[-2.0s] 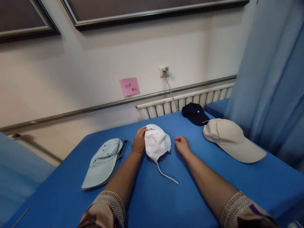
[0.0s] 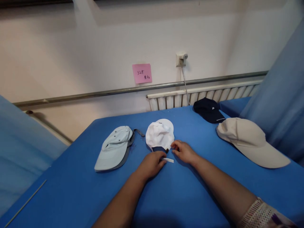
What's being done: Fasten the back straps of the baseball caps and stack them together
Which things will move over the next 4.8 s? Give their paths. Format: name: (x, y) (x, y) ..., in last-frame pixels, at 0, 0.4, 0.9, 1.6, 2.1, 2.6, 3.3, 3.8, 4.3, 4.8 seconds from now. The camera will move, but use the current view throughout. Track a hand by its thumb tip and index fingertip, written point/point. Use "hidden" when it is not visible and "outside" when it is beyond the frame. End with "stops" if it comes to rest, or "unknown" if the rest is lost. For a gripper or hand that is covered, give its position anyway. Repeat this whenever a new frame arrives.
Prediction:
left hand: (166, 162)/(168, 159) (162, 158)/(163, 159) (161, 155)/(161, 156) (161, 153)/(161, 155) (164, 153)/(164, 155) (164, 153)/(164, 156) (164, 154)/(165, 157) (165, 154)/(166, 156) (166, 155)/(167, 157) (168, 156)/(170, 152)

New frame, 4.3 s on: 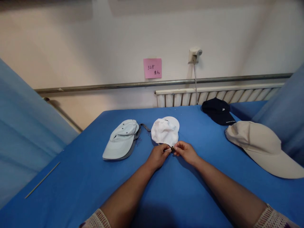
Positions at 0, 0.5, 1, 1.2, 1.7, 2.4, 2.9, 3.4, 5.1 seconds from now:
left hand: (171, 150)/(171, 153) (173, 152)/(176, 149) (171, 149)/(172, 149) (171, 148)/(172, 148) (171, 148)/(169, 147) (171, 147)/(168, 148) (171, 147)/(167, 147) (171, 147)/(167, 149) (159, 140)/(157, 138)
right hand: (173, 147)/(175, 149) (174, 148)/(174, 150) (176, 145)/(177, 148) (176, 145)/(176, 147) (176, 144)/(177, 146) (173, 148)/(174, 148) (172, 147)/(174, 149) (172, 146)/(173, 149) (183, 142)/(185, 142)

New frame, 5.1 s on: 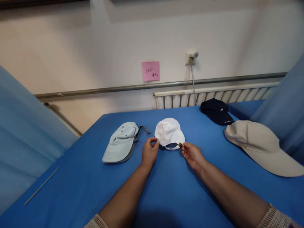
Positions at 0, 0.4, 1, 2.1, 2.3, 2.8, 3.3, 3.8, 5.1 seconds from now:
white baseball cap with black CK logo: (169, 134) (168, 135) (169, 135) (164, 142) (162, 146) (163, 146) (162, 152) (163, 152) (182, 120)
left hand: (159, 142)/(157, 140) (158, 141)/(156, 139) (159, 139)/(154, 137) (147, 136)/(144, 133) (146, 137)/(143, 134) (146, 137)/(143, 133) (145, 136)/(142, 133) (146, 137)/(143, 133) (151, 139)/(148, 137)
right hand: (183, 143)/(184, 143) (182, 140)/(183, 134) (182, 137)/(181, 137) (182, 146)/(181, 146) (177, 156)/(177, 158) (177, 145)/(175, 143) (179, 155)/(178, 154) (185, 143)/(184, 141) (199, 127)/(201, 128)

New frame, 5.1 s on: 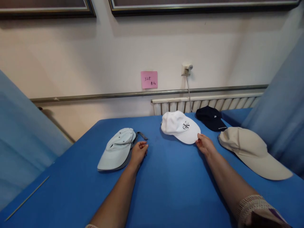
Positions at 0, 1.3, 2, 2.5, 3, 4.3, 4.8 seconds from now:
white baseball cap with black CK logo: (180, 127) (190, 121) stops
pale blue baseball cap: (117, 148) (117, 148) (119, 147) (165, 146) (161, 145) (165, 144) (165, 144)
left hand: (149, 145)/(147, 143) (154, 150)/(154, 149) (119, 145)/(119, 143) (145, 146)/(148, 142) (149, 143)/(153, 140) (153, 146)/(150, 144) (154, 148)/(155, 144)

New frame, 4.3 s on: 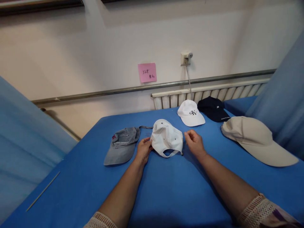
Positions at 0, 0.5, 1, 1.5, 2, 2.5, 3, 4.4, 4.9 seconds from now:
left hand: (154, 140)/(151, 138) (156, 142)/(156, 137) (170, 157)/(172, 156) (166, 156)/(166, 155) (167, 150)/(167, 145) (161, 147)/(162, 147) (162, 145)/(162, 145) (166, 150)/(166, 151) (175, 169)/(177, 168)
right hand: (184, 134)/(186, 140) (179, 141)/(176, 138) (187, 139)/(182, 138) (186, 144)/(183, 145) (176, 153)/(177, 146) (178, 149)/(174, 148) (175, 146)/(171, 145) (177, 153)/(173, 152) (176, 151)/(175, 153)

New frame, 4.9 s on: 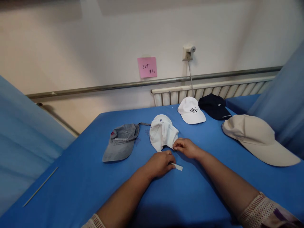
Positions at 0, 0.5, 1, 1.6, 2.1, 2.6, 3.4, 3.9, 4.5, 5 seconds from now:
left hand: (174, 167)/(176, 166) (167, 147)/(167, 150) (168, 148)/(168, 150) (170, 149)/(170, 150) (173, 153)/(173, 148) (169, 150)/(169, 149) (167, 146)/(168, 142) stops
right hand: (175, 149)/(174, 150) (175, 142)/(175, 142) (174, 144)/(173, 142) (172, 148)/(170, 145) (172, 145)/(172, 147) (174, 140)/(175, 143) (172, 143)/(173, 139) (173, 140)/(174, 142) (174, 139)/(176, 142) (174, 140)/(176, 140)

